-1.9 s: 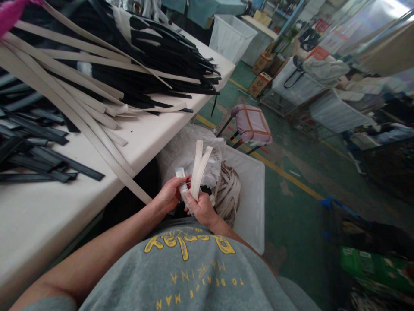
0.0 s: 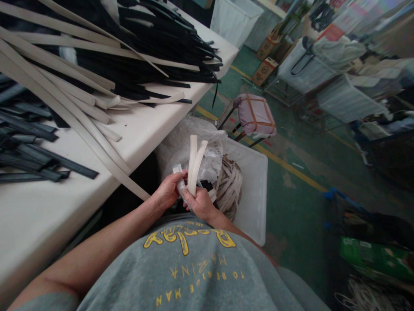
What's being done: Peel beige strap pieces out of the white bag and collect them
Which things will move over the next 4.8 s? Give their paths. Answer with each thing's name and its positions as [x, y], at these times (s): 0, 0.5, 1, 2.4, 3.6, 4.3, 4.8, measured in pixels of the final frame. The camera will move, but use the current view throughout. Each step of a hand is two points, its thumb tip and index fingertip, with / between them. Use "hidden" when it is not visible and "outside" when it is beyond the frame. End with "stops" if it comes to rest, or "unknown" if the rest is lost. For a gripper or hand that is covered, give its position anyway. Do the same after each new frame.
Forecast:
bunch of beige straps: [195, 165] [198, 163] [201, 161] [225, 167] [201, 164] [201, 163] [194, 165]
beige strap with white film: [180, 181] [180, 177] [182, 172] [204, 180] [185, 174] [187, 180] [168, 182]
left hand: [187, 173]/[189, 176] [185, 170]/[185, 169] [194, 176]/[195, 180] [208, 176]/[202, 179] [188, 173]/[184, 177] [189, 178]/[189, 183] [174, 184]/[175, 187]
right hand: [181, 191]/[183, 200] [184, 187]/[183, 193] [186, 185]/[182, 186] [209, 193]/[207, 202] [194, 193]/[190, 196] [189, 192]/[193, 203] [180, 197]/[184, 208]

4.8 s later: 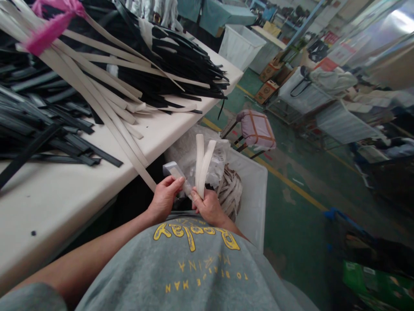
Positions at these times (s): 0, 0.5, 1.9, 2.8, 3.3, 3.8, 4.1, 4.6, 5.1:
bunch of beige straps: [202, 165] [202, 164] [201, 165] [196, 166] [200, 164] [202, 164] [200, 168] [201, 170] [209, 154]
beige strap with white film: [179, 177] [177, 179] [185, 173] [180, 174] [186, 176] [187, 176] [183, 174] [181, 173] [191, 170]
left hand: [185, 178]/[184, 182] [186, 177]/[186, 178] [192, 180]/[189, 187] [185, 174]/[185, 178] [188, 178]/[187, 182] [191, 177]/[187, 183] [184, 168]/[179, 174] [184, 171]/[181, 173] [195, 169]/[193, 172]
right hand: [189, 191]/[190, 202] [190, 190]/[191, 199] [189, 182]/[186, 190] [188, 190]/[188, 199] [190, 188]/[190, 197] [191, 187]/[191, 197] [191, 192]/[192, 202] [192, 192]/[191, 204] [192, 176]/[185, 179]

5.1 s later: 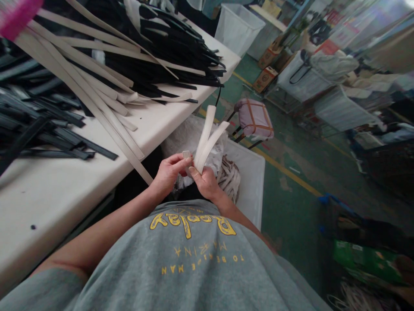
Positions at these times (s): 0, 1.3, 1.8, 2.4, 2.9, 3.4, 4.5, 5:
bunch of beige straps: [206, 144] [308, 215] [263, 195] [200, 168] [203, 173] [234, 169] [229, 175] [223, 166]
beige strap with white film: [188, 161] [301, 132] hidden hidden hidden hidden hidden hidden
left hand: [192, 159]/[191, 163] [323, 112]/[308, 115] [269, 189]/[261, 188] [211, 186]/[204, 191] [197, 177]/[198, 182] unknown
right hand: [189, 166]/[183, 171] [301, 210]/[281, 203] unknown

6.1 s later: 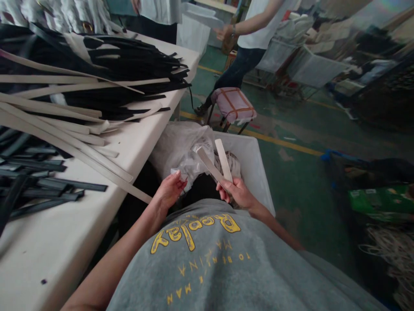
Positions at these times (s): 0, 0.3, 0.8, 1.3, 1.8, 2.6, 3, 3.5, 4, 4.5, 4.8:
bunch of beige straps: [218, 168] [210, 182] [206, 182] [206, 183] [210, 180] [203, 182] [206, 181] [207, 178] [208, 177] [233, 169] [270, 168]
left hand: [181, 171]/[179, 174] [173, 166]/[173, 171] [171, 169]/[173, 172] [173, 169]/[174, 172] [174, 169]/[173, 172] [178, 169]/[177, 174] [178, 171]/[179, 175] [179, 171]/[180, 175] [187, 171]/[186, 177] [223, 166]/[218, 170] [263, 150]/[256, 153]
right hand: [219, 181]/[217, 191] [214, 195]/[220, 204] [211, 194]/[217, 204] [211, 194]/[216, 204] [213, 191]/[217, 202] [207, 194]/[206, 199] [208, 190]/[211, 198] [211, 187]/[213, 195] [210, 186]/[212, 195] [229, 178]/[225, 188] [269, 172]/[257, 185]

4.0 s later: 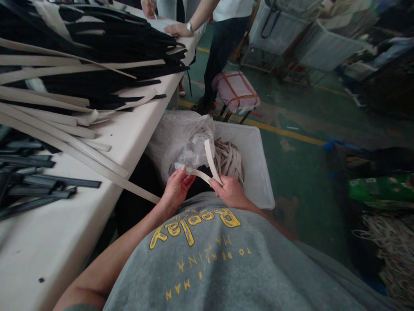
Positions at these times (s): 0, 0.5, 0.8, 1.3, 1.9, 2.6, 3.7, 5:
bunch of beige straps: [209, 170] [236, 162] [277, 161] [268, 160] [242, 167] [235, 166] [231, 166] [242, 177]
left hand: [186, 165]/[186, 170] [225, 159]/[220, 163] [270, 141]/[262, 144] [272, 163]/[262, 164] [248, 162]/[241, 163] [237, 161]/[232, 163] [234, 170]/[230, 171] unknown
right hand: [211, 180]/[213, 189] [232, 172]/[227, 182] [277, 166]/[261, 179] [259, 172]/[248, 176] [238, 176]/[230, 181] [230, 177]/[224, 181] [227, 180]/[222, 184] [242, 190]/[238, 196]

